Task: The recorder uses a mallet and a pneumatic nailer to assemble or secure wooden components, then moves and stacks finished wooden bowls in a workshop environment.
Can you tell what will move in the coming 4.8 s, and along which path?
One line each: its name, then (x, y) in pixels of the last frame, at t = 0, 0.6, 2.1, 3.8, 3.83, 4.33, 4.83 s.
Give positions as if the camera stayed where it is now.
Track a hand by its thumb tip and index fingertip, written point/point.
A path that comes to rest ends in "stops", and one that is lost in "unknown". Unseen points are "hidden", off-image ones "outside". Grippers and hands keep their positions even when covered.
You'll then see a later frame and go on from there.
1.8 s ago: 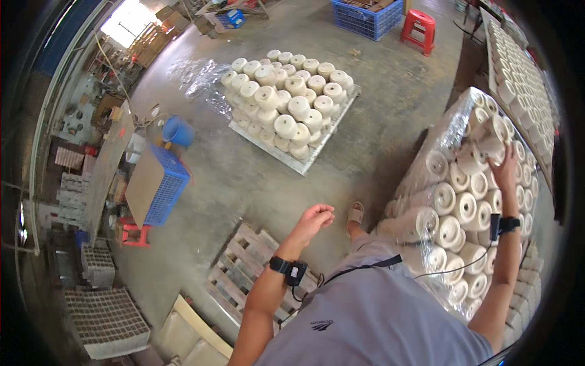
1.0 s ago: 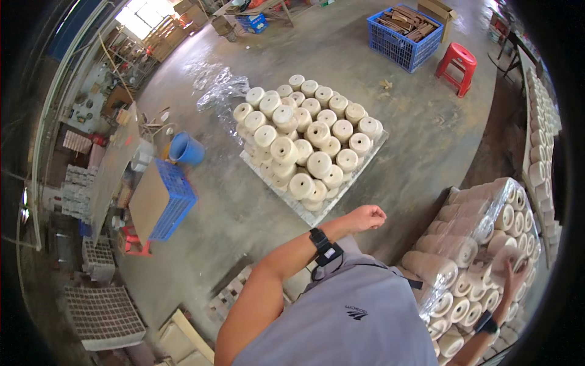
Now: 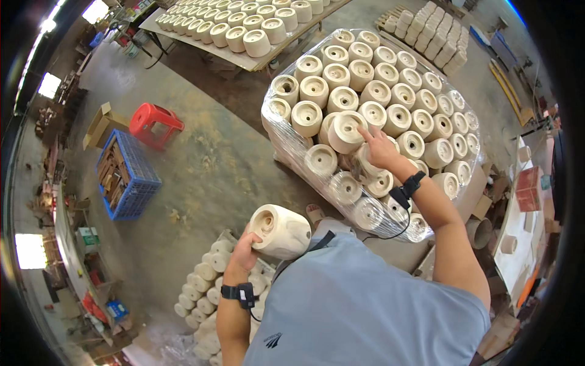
cream cylindrical wooden bowl: (280, 231) (269, 212) (316, 124) (352, 114) stops
cream cylindrical wooden bowl: (347, 131) (349, 126) (392, 202) (332, 252) (333, 253) (333, 256) (338, 249)
cream cylindrical wooden bowl: (375, 157) (372, 157) (361, 237) (292, 259) (291, 260) (293, 263) (300, 258)
left hand: (259, 240)/(266, 219) (247, 218)/(256, 207) (312, 115)/(309, 113) (288, 98)/(285, 92) (287, 97)/(284, 91) (285, 94)/(281, 89) (284, 93)/(281, 88)
right hand: (372, 148)/(360, 126) (374, 153)/(364, 140) (381, 243)/(391, 231) (302, 279)/(319, 282) (301, 280)/(318, 283) (303, 284)/(320, 285) (311, 278)/(326, 278)

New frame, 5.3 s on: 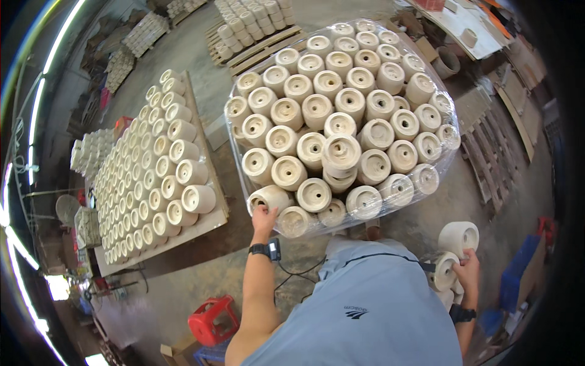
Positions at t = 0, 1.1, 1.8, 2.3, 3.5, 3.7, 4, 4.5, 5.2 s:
cream cylindrical wooden bowl: (341, 155) (341, 155) (341, 155) (342, 155) (387, 144) (434, 143) (477, 146) (501, 121) (479, 78)
cream cylindrical wooden bowl: (459, 240) (463, 244) (462, 237) (463, 242) (469, 259) (483, 249) (501, 230) (526, 191) (501, 79)
cream cylindrical wooden bowl: (442, 271) (441, 271) (442, 266) (441, 271) (451, 281) (467, 270) (488, 248) (516, 205) (505, 100)
cream cylindrical wooden bowl: (270, 201) (264, 201) (270, 170) (297, 161) (329, 140) (386, 130) (449, 128) (487, 99) (465, 82)
left hand: (277, 209)/(268, 210) (275, 207)/(264, 209) (280, 181)/(266, 178) (322, 157)/(304, 158) (366, 137)/(349, 143) (417, 132)/(405, 133) (467, 134)/(459, 136) (497, 111)/(491, 109) (474, 77)/(467, 77)
right hand: (456, 265)/(463, 252) (455, 270)/(464, 258) (457, 263)/(464, 250) (457, 266)/(464, 255) (463, 280)/(469, 272) (477, 269)/(481, 263) (496, 249)/(500, 242) (524, 206)/(526, 201) (509, 93)/(507, 87)

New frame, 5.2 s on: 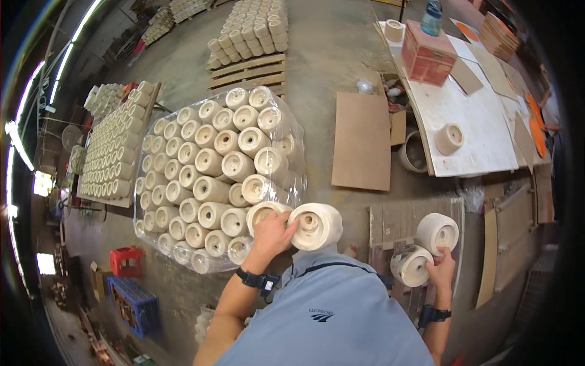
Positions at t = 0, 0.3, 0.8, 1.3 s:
cream cylindrical wooden bowl: (315, 227) (315, 189) (313, 134) (306, 92)
cream cylindrical wooden bowl: (438, 233) (433, 187) (417, 124) (396, 89)
cream cylindrical wooden bowl: (412, 265) (413, 222) (409, 159) (397, 116)
cream cylindrical wooden bowl: (269, 221) (270, 186) (271, 137) (270, 94)
left hand: (297, 221)/(291, 214) (296, 185)/(290, 182) (295, 132)/(288, 133) (291, 87)/(286, 91)
right hand: (429, 262)/(438, 249) (432, 214)/(438, 201) (422, 148)/(424, 136) (404, 104)/(404, 96)

